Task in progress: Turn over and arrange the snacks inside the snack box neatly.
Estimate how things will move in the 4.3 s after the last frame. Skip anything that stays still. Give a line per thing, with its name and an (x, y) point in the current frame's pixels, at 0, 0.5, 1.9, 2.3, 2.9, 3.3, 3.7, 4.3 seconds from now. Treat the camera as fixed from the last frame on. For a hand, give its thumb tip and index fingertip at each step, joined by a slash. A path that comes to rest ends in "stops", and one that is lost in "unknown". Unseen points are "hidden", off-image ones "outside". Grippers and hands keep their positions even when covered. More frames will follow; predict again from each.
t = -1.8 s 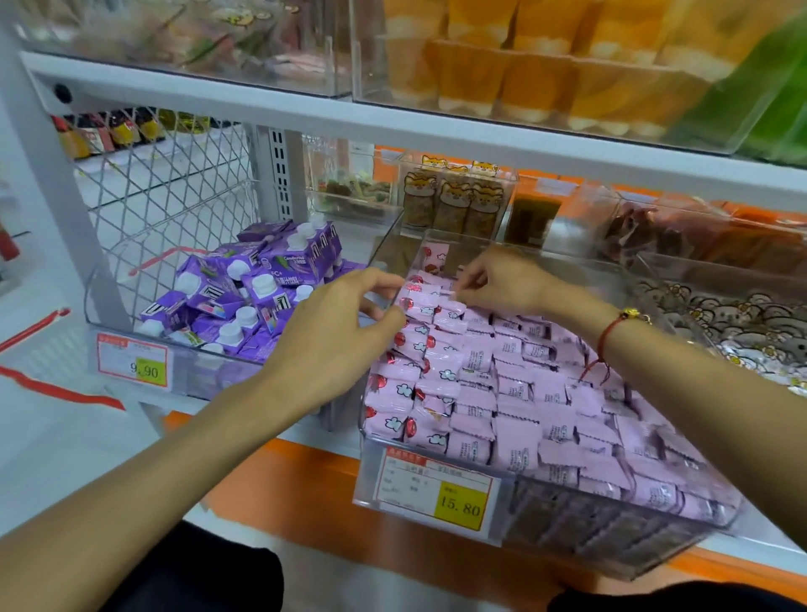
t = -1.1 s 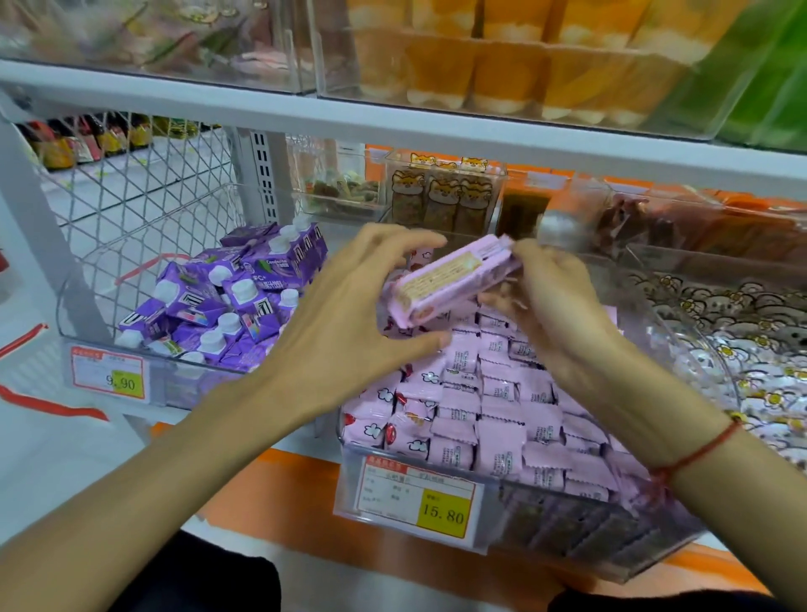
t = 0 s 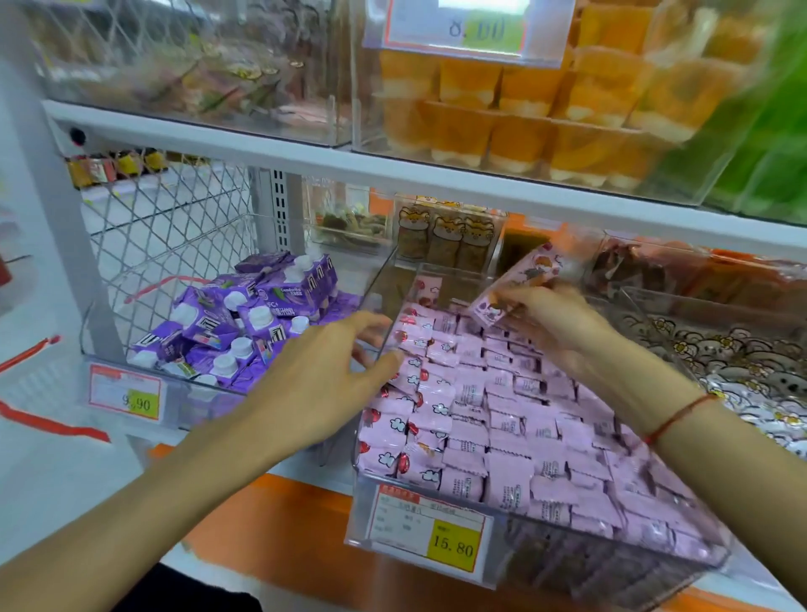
pink wrapped snack bar: (516, 285) (457, 320) hidden hidden hidden hidden hidden hidden
pink wrapped snack bar: hidden hidden (491, 280) (456, 318) (514, 283) (511, 285) (456, 297) (450, 317)
left hand: (404, 354)/(398, 320) (403, 348)/(403, 323) (392, 321)/(396, 320) (472, 351)/(461, 294) (442, 279)/(440, 265) (435, 290)/(465, 291) (422, 276)/(429, 278) (400, 335)/(402, 321)
right hand: (494, 291)/(499, 279) (455, 322)/(447, 289) (533, 229)/(534, 233) (498, 299)/(480, 300) (497, 299)/(503, 283) (500, 283)/(515, 274) (447, 305)/(462, 273) (447, 312)/(453, 325)

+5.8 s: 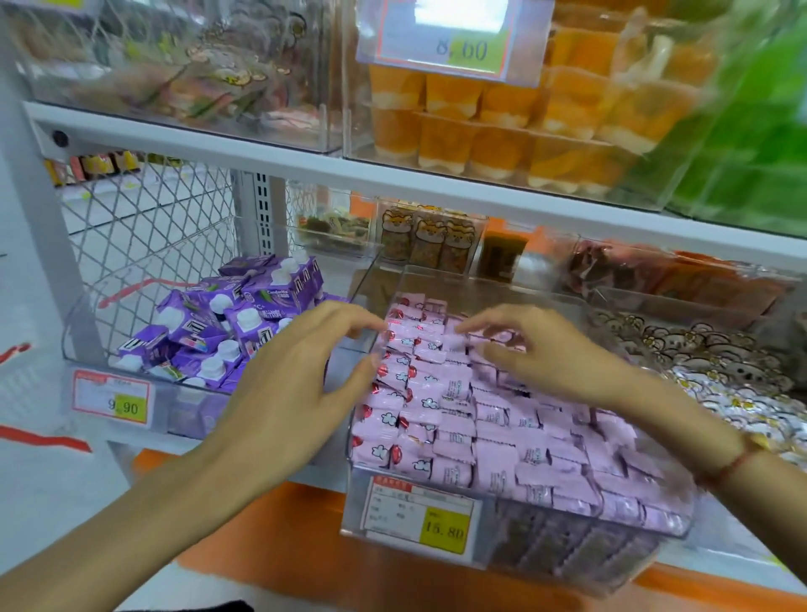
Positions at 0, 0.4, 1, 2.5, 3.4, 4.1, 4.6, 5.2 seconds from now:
pink wrapped snack bar: (451, 472) (451, 472) (458, 471) (481, 393) (481, 408) (455, 475) stops
left hand: (384, 355)/(393, 330) (421, 446)/(438, 418) (470, 463)/(471, 441) (464, 425)/(472, 351) (420, 479)/(410, 457) (428, 469)/(422, 450) (437, 487)/(458, 476) (472, 433)/(468, 411)
right hand: (473, 344)/(452, 328) (468, 449)/(438, 387) (471, 463)/(457, 442) (559, 352)/(507, 370) (499, 387)/(511, 354) (463, 468)/(439, 441) (519, 416)/(506, 403) (472, 455)/(486, 424)

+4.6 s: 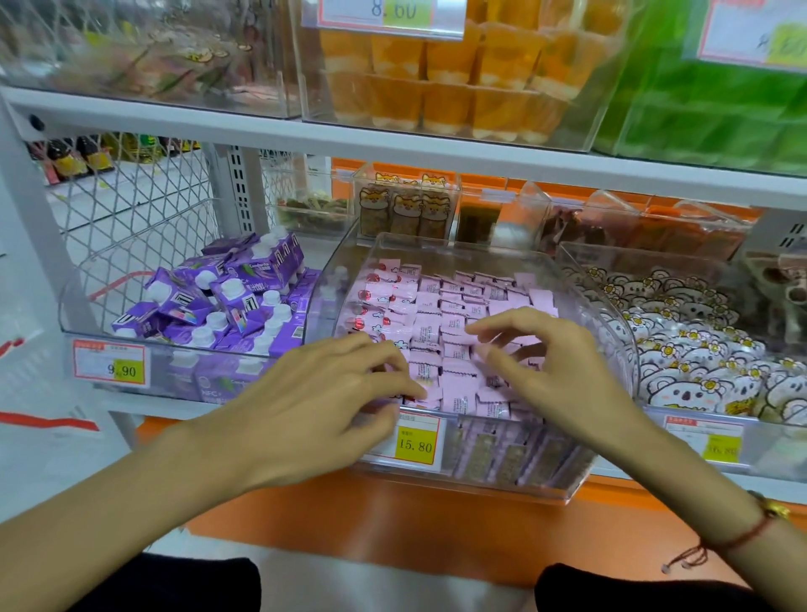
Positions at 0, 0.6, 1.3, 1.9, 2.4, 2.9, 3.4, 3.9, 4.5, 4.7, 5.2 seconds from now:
pink wrapped snack bar: hidden (426, 364) (415, 290) (448, 307) (451, 299) (450, 323) (424, 368) stops
pink wrapped snack bar: hidden hidden hidden hidden hidden hidden hidden hidden (430, 350) (428, 340) (414, 256)
left hand: (404, 402)/(426, 398) (440, 366)/(436, 350) (393, 225)/(401, 235) (448, 317)/(448, 257) (448, 322)/(439, 290) (421, 366)/(405, 359) (416, 368)/(422, 334) (416, 361)/(417, 358) (441, 340)/(440, 334) (438, 326)/(432, 329) (369, 207)/(378, 214)
right hand: (478, 345)/(465, 333) (436, 378)/(451, 357) (429, 383)/(451, 361) (476, 301)/(446, 319) (481, 295)/(490, 257) (472, 305)/(489, 283) (426, 362)/(404, 337) (455, 327)/(452, 303) (428, 367)/(445, 328) (430, 368)/(442, 323) (428, 368)/(439, 332)

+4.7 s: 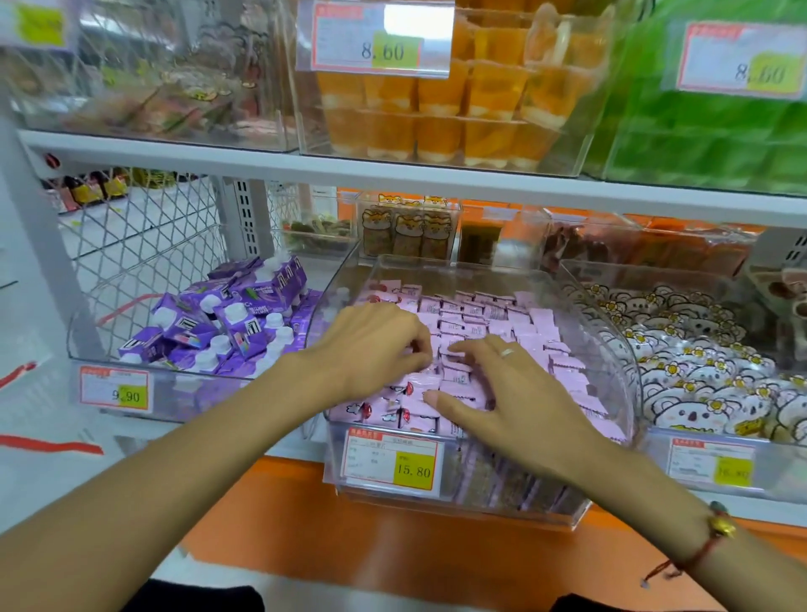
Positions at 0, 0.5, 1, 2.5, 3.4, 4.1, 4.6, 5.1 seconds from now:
pink wrapped snack bar: (425, 362) (407, 281) (436, 321) (418, 363) stops
pink wrapped snack bar: hidden hidden hidden hidden hidden (427, 349) (407, 272) (448, 281)
left hand: (436, 348)/(431, 351) (364, 234)/(374, 241) (400, 264)/(398, 255) (406, 361)/(407, 350) (427, 331)/(437, 318) (435, 335)/(427, 336) (364, 233)/(370, 241) (436, 299)/(436, 246)
right hand: (426, 392)/(439, 345) (424, 392)/(437, 354) (444, 330)/(444, 309) (416, 363)/(410, 346) (436, 385)/(410, 363) (442, 373)/(415, 356) (456, 313)/(440, 317) (482, 273)/(465, 289)

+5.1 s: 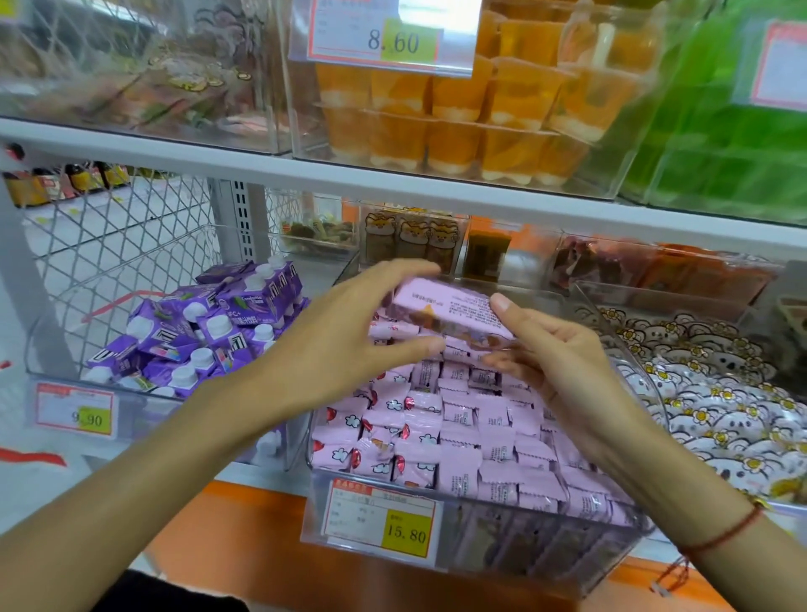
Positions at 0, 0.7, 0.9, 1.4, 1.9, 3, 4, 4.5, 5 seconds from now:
pink wrapped snack bar: (456, 310) (499, 317) (455, 340) (423, 379) hidden hidden (426, 387) stops
pink wrapped snack bar: hidden hidden hidden hidden hidden (426, 321) (444, 326) (480, 319) (433, 344)
left hand: (443, 333)/(444, 268) (415, 368)/(418, 329) (418, 386)/(404, 377) (417, 387)/(413, 344) (418, 380)/(429, 382) (431, 263)/(427, 271) (445, 323)/(449, 310) (417, 359)/(406, 344) (419, 364)/(422, 310)
right hand: (497, 305)/(475, 319) (513, 308)/(548, 294) (466, 326)/(493, 314) (423, 377)/(412, 358) (468, 353)/(450, 341) (436, 403)/(418, 377) (494, 290)/(475, 276) (500, 312)/(522, 296) (424, 353)/(423, 316)

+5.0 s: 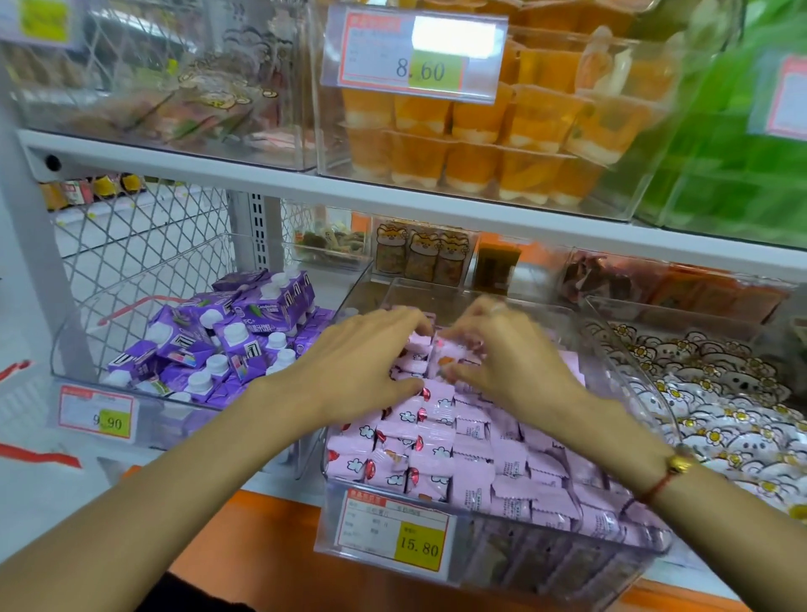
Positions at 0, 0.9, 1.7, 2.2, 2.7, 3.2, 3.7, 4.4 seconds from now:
pink wrapped snack bar: (446, 357) (441, 376) stops
pink wrapped snack bar: hidden (439, 352) (438, 318) (462, 306) (462, 291) (467, 320) (447, 319) (443, 358)
left hand: (432, 377)/(436, 323) (441, 346)/(445, 342) (442, 264)/(433, 278) (404, 273)/(419, 278) (436, 281)/(433, 281) (486, 302)/(486, 265) (452, 306)/(464, 284) (421, 330)/(437, 299)
right hand: (437, 366)/(436, 328) (454, 386)/(433, 362) (452, 380)/(433, 371) (462, 329)/(471, 289) (500, 295)/(483, 284) (483, 312)/(492, 287) (462, 383)/(458, 356) (469, 347)/(459, 343)

